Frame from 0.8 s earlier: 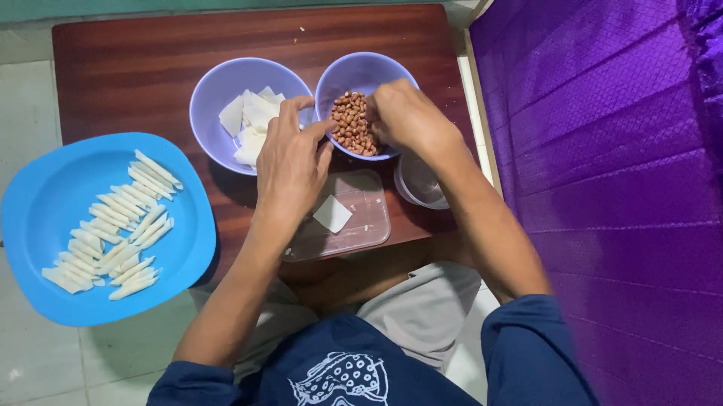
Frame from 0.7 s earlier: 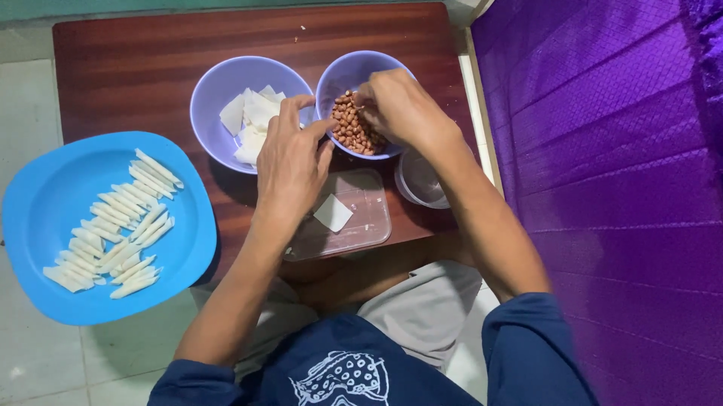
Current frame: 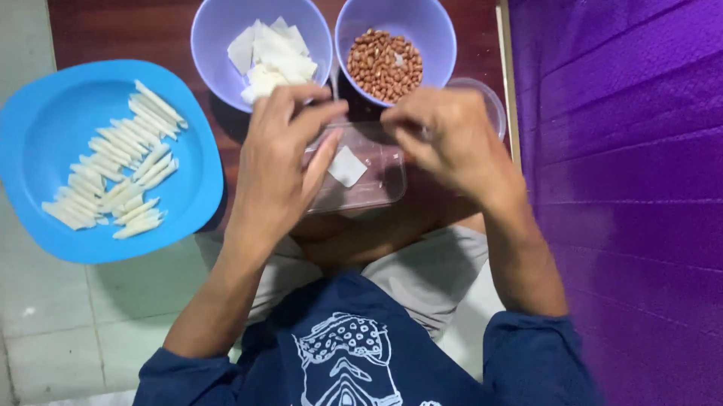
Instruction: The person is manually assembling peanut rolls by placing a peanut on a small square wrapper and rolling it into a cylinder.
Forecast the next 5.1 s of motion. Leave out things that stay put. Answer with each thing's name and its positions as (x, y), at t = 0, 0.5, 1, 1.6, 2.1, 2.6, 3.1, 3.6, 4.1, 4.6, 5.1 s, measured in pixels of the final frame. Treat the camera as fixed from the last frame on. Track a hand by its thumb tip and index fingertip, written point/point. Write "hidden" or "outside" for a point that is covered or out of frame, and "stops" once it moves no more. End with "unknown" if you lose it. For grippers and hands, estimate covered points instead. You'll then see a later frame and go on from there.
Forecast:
left hand: (338, 136)/(344, 109) (343, 189)/(340, 180) (348, 184)/(341, 183) (347, 186)/(343, 183) (350, 181)/(344, 185) (339, 180)/(340, 177) (344, 181)/(341, 182) (344, 179)/(341, 178) (342, 176)/(340, 176) (342, 176)/(337, 173) (341, 174)/(336, 172)
right hand: (399, 132)/(386, 117) (352, 185)/(350, 182) (353, 183)/(349, 179) (356, 187)/(351, 183) (357, 190)/(353, 188) (354, 183)/(352, 182) (349, 181)/(350, 181) (347, 175)/(348, 177) stops

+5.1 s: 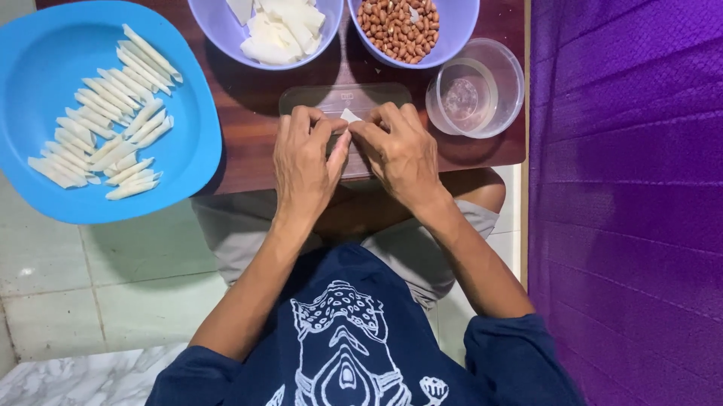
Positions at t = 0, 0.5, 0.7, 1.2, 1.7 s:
small white square wrapper: (349, 117) (365, 132) (374, 144) (361, 145) (358, 143)
left hand: (348, 132)/(343, 130) (328, 126)/(341, 110) (366, 155)/(371, 134) (354, 153)/(359, 145) (364, 152)/(358, 151)
right hand: (356, 129)/(353, 132) (372, 136)/(367, 138) (372, 143)/(360, 146) (372, 146)/(358, 138) (362, 155)/(358, 142)

